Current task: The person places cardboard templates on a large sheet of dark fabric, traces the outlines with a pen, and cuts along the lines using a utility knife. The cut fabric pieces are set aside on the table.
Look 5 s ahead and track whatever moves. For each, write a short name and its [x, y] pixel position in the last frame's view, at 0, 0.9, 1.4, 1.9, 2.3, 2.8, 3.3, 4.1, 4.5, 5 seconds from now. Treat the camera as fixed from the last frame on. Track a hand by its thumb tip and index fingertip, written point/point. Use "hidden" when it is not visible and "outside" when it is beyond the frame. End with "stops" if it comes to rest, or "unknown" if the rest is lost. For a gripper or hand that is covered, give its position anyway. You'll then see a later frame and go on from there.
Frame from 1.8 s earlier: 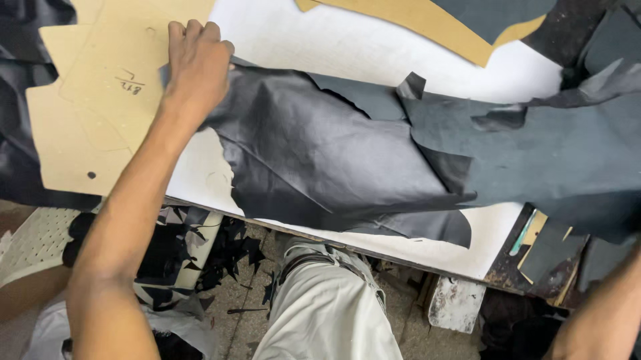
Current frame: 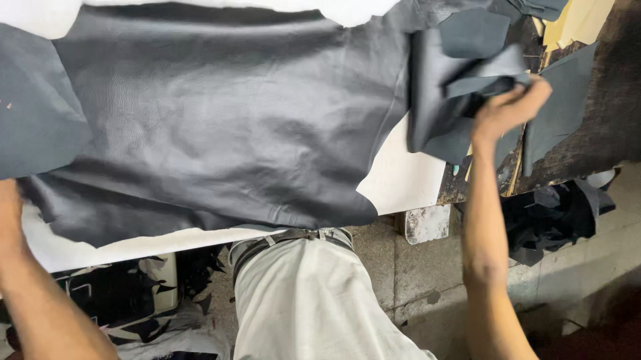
large dark leather sheet: [235, 120] [227, 121] [230, 115] [255, 121] [209, 116] [205, 123] [230, 125] [266, 153] [242, 125] [218, 118]
left hand: [28, 142]/[2, 136] outside [77, 211]/[59, 220] [137, 212]/[128, 224] [142, 218]/[133, 225] [144, 217]/[134, 225] [134, 211]/[131, 222] [114, 218]/[115, 229] [126, 221]/[126, 232] [139, 224]/[136, 230]
right hand: [517, 85]/[521, 82] [451, 72]/[491, 48] [465, 65]/[514, 40] [427, 60]/[465, 38] [181, 190]/[174, 146] [169, 108]/[164, 54] [195, 205]/[183, 171] [298, 213]/[323, 168] [308, 240]/[323, 185] outside

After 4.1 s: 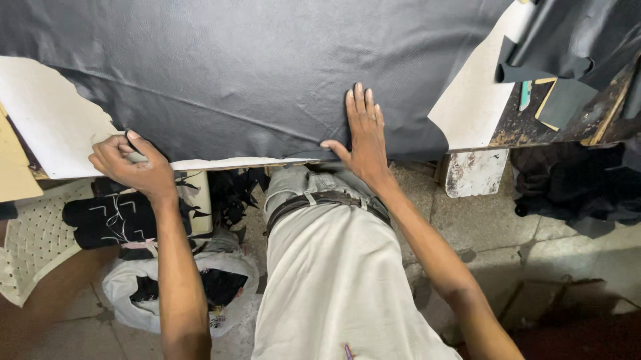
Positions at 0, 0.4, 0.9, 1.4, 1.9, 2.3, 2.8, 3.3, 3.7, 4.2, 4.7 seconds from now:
large dark leather sheet: [270, 50] [244, 15] [215, 4] [201, 9] [206, 114] stops
tan cardboard sleeve template: outside outside outside outside outside outside outside [280, 10] [280, 13] [297, 14] [333, 29]
left hand: [129, 132]/[132, 144] [143, 137]/[145, 149] [155, 142]/[153, 148] [161, 141]/[159, 147] [145, 111]/[127, 91] [150, 108]/[128, 80] [149, 107]/[124, 82] [142, 117]/[119, 93] [140, 119]/[118, 96] [167, 118]/[155, 108] [318, 148]/[317, 135]
right hand: [322, 143]/[354, 91] [331, 174]/[351, 111] outside unknown

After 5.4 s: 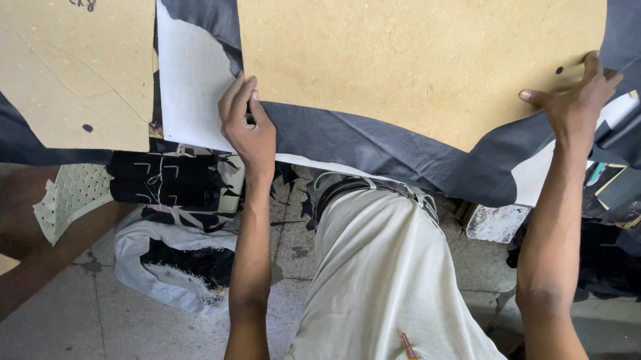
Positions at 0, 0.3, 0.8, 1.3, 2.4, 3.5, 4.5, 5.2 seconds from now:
tan cardboard sleeve template: [421, 48] [416, 44] [419, 57] [506, 73] [420, 43] [405, 48] [386, 38] [383, 39]
left hand: [254, 95]/[253, 79] [252, 92]/[252, 76] [261, 123]/[248, 101] [387, 205]/[393, 188] [267, 85]/[260, 38] [262, 91]/[236, 35] [292, 81]/outside [234, 77]/[204, 33]
right hand: [520, 99]/[585, 63] [516, 98]/[590, 60] [513, 100]/[571, 77] [501, 134]/[516, 125] outside [528, 114]/[557, 94] [453, 212]/[492, 188] [502, 140]/[521, 116]

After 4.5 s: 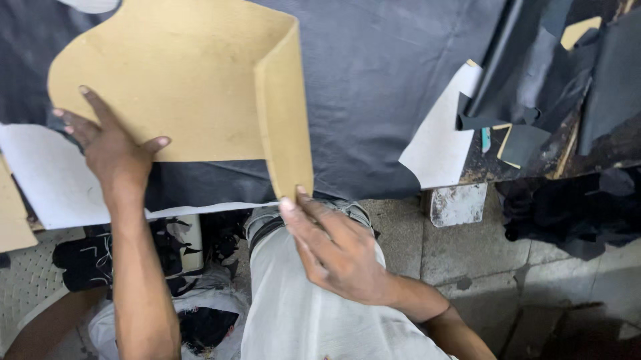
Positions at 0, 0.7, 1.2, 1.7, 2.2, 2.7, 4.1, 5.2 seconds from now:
tan cardboard sleeve template: [205, 85] [236, 81] [256, 83] [256, 80] [266, 80] [243, 82] [263, 75] [245, 82]
left hand: [170, 139]/[78, 87] [115, 151]/[68, 123] [91, 137]/[73, 120] [97, 135]/[84, 119] [76, 120]/[62, 105] [65, 117]/[53, 108] [114, 125]/[98, 113] [104, 131]/[98, 120]
right hand: [307, 224]/[305, 196] [394, 134]/[400, 108] [396, 129]/[400, 104] [399, 127]/[404, 102] [387, 118]/[394, 96] unknown

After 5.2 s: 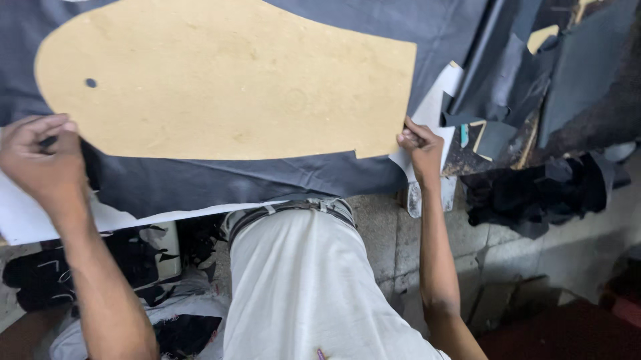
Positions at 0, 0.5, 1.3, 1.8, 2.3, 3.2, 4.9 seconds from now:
tan cardboard sleeve template: [230, 82] [232, 83] [232, 80] [256, 78] [262, 79] [266, 74] [226, 79]
left hand: [73, 133]/[66, 121] [67, 127]/[58, 119] [67, 123]/[53, 112] [69, 117]/[61, 109] [96, 127]/[90, 123] [136, 119]/[110, 102] [209, 44]/outside
right hand: [398, 138]/[406, 118] [396, 139]/[402, 121] [396, 142]/[398, 123] [391, 140]/[398, 120] [379, 140]/[401, 125] [384, 133]/[404, 109] outside

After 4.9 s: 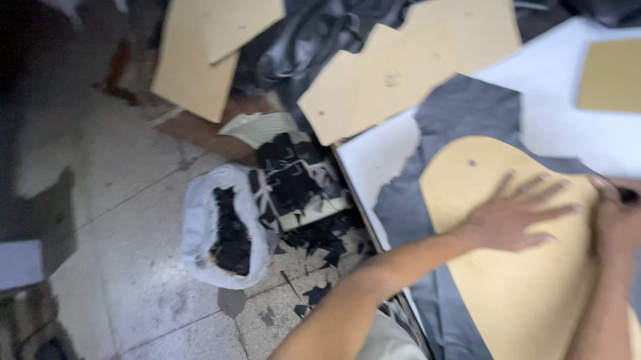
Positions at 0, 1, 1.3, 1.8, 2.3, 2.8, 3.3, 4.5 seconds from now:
tan cardboard sleeve template: [531, 265] [542, 283] [542, 283] [542, 283] [542, 283] [542, 283] [533, 276] [535, 268]
left hand: [553, 244]/[580, 207] [556, 253]/[584, 218] [556, 253]/[584, 220] [562, 254]/[586, 220] [563, 257]/[593, 225] [561, 261]/[590, 229] [418, 219]/[437, 196] [431, 200]/[440, 185]
right hand: [607, 186]/[613, 189] [619, 168]/[626, 179] [619, 163]/[629, 178] [601, 170]/[611, 176] [594, 163]/[614, 178] [607, 169]/[627, 178] outside outside

